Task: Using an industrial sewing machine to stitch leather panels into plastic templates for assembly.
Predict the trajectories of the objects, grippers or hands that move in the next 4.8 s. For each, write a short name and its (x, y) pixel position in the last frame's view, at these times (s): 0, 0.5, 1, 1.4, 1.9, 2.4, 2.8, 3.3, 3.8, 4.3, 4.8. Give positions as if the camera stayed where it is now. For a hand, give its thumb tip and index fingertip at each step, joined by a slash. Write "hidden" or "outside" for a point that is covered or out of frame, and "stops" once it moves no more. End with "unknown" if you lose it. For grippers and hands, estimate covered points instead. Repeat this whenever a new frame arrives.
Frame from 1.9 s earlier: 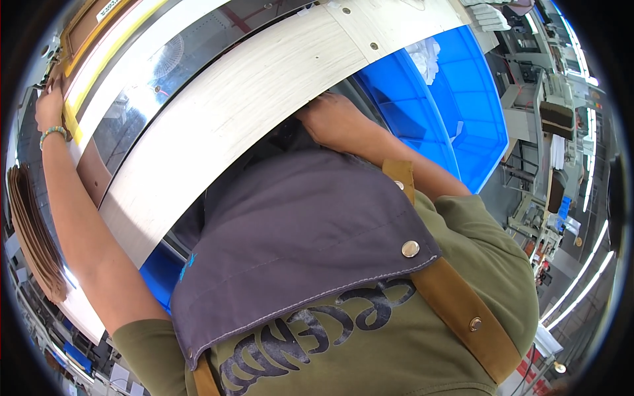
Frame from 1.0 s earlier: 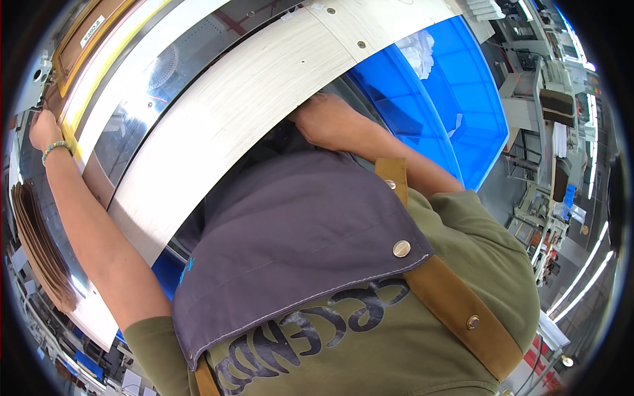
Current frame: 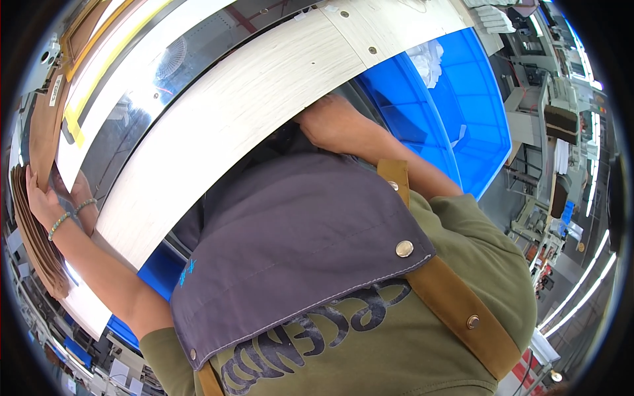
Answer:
brown leather panel with stitched labelled pocket: (47, 114) (48, 111) (49, 111) (48, 111) (49, 112) (56, 114) (87, 266) (183, 312) (162, 307) hidden hidden
left hand: (33, 174)/(30, 165) (34, 173)/(35, 164) (34, 172)/(35, 163) (34, 171)/(35, 163) (34, 171)/(34, 163) (45, 165)/(37, 162) (113, 334)/(97, 341) (218, 337)/(211, 347) (180, 312)/(165, 312) (82, 320)/(77, 321) (61, 174)/(63, 159)
right hand: (307, 121)/(293, 114) (306, 123)/(295, 118) (287, 111)/(284, 94) (282, 106)/(279, 93) (277, 107)/(275, 92) (323, 147)/(303, 129) (303, 79)/(264, 81) (277, 68)/(250, 81) (259, 80)/(244, 89) outside (432, 73)/(433, 83)

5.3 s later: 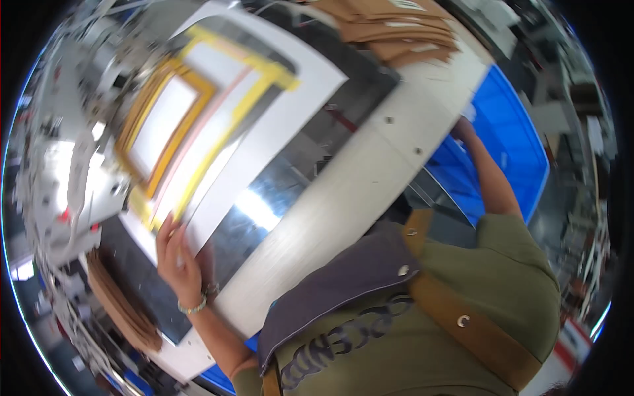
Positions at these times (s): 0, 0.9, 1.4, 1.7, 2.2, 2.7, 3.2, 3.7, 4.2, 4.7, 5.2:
thin white backing sheet: hidden hidden (416, 94) (201, 159) (183, 188) (138, 131) (152, 156) (153, 161) (163, 132) (167, 127) (168, 127)
left hand: (180, 238)/(181, 226) (174, 236)/(169, 226) (181, 201)/(171, 193) (184, 199)/(174, 195) (181, 204)/(178, 203) (169, 212)/(159, 200) (182, 210)/(160, 192) (184, 209)/(160, 190) (182, 206)/(159, 190) stops
right hand: (445, 130)/(447, 128) (454, 116)/(457, 117) (408, 117)/(396, 113) (208, 176)/(201, 169) (192, 185)/(185, 180) (147, 118)/(150, 116) (167, 157)/(176, 146) (169, 172)/(171, 150) (175, 109)/(175, 107) (197, 90)/(199, 96) (202, 90)/(199, 94)

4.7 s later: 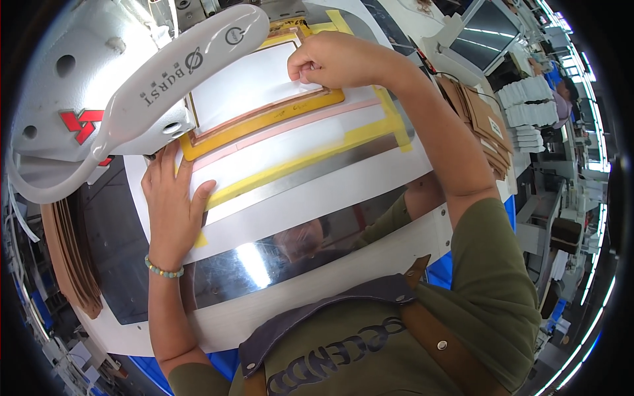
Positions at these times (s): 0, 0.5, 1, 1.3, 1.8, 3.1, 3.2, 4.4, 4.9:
large plain brown leather panel: hidden hidden hidden hidden hidden (57, 241) (57, 239) (130, 212) (130, 201)
left hand: (213, 181)/(189, 146) (214, 180)/(188, 144) (214, 179)/(187, 144) (213, 180)/(188, 144) (212, 180)/(189, 147) (59, 232)/(59, 227) (61, 231)/(62, 226) (161, 268)/(154, 246) (130, 292)/(122, 278)
right hand: (307, 74)/(301, 81) (310, 78)/(302, 79) (312, 85)/(308, 83) (315, 82)/(313, 82) (312, 72)/(308, 79) (310, 71)/(292, 72) (307, 74)/(291, 77) (219, 198)/(203, 195) (206, 189)/(205, 191)

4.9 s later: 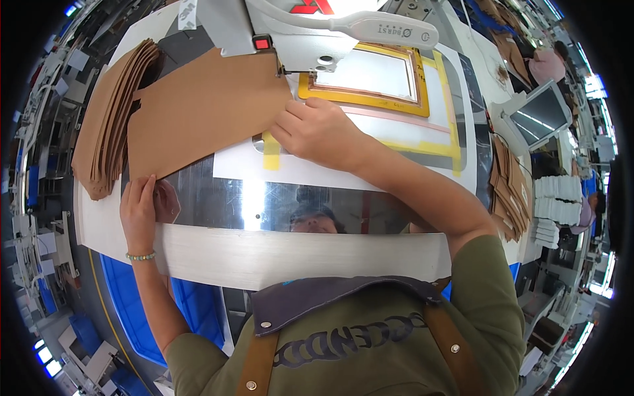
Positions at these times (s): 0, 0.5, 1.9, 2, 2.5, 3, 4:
large plain brown leather panel: (208, 109) (244, 93) (372, 76) (372, 75) (369, 73) (368, 82) (368, 82)
left hand: (150, 192)/(151, 174) (167, 136)/(173, 120) (261, 123)/(272, 93) (261, 124)/(270, 94) (263, 124)/(266, 96) (269, 131)/(271, 97) (251, 124)/(262, 94)
right hand: (291, 130)/(291, 131) (332, 121)/(335, 124) (435, 144)/(443, 118) (433, 145)/(441, 120) (435, 147)/(437, 122) unknown

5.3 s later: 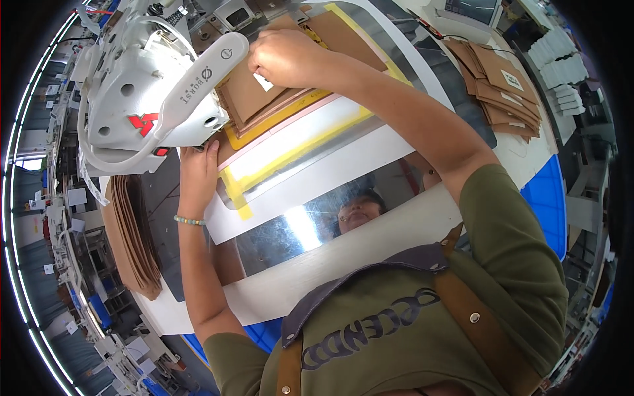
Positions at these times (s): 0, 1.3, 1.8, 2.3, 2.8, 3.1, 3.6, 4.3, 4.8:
small brown pocket piece with white label: (258, 83) (276, 82) (275, 82) (274, 79) (273, 76) (277, 80) (287, 105) (300, 120) (301, 119)
left hand: (214, 145)/(213, 134) (221, 117)/(227, 97) (214, 119)/(220, 102) (221, 108)/(226, 91) (213, 125)/(213, 108) (217, 127)/(216, 109) (208, 156)/(212, 143) (249, 174)/(254, 153) (265, 162)/(267, 134)
right hand: (261, 70)/(257, 73) (259, 118)/(241, 132) (260, 118)/(244, 129) (257, 117)/(246, 125) (257, 116)/(247, 124) (252, 112)/(243, 121) (257, 115)/(242, 121) (338, 96)/(320, 91) (356, 95)/(333, 84)

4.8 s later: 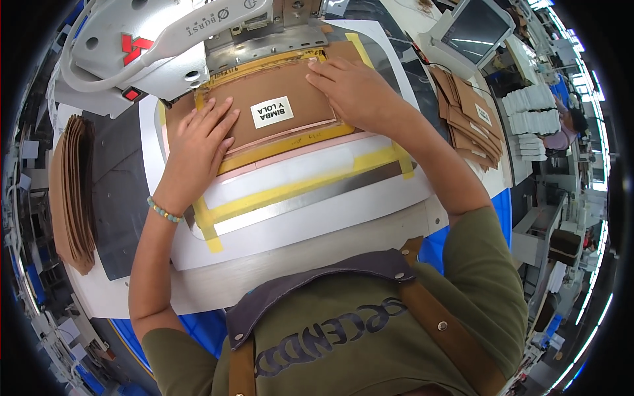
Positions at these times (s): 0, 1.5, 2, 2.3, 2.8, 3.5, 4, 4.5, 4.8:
small brown pocket piece with white label: (270, 105) (230, 121) (204, 129) (190, 136) (185, 131) (191, 133) (194, 124) stops
left hand: (225, 139)/(235, 111) (246, 131)/(250, 106) (238, 132)/(237, 107) (227, 131)/(226, 105) (196, 157)/(193, 141) (194, 142)/(195, 130) (201, 145)/(201, 134) stops
right hand: (331, 93)/(313, 78) (288, 98)/(274, 88) (261, 106)/(244, 97) (274, 119)/(259, 109) (351, 216)/(338, 206) (366, 265)/(357, 250) (347, 262)/(341, 239) (351, 263)/(348, 240) (347, 262)/(355, 227)

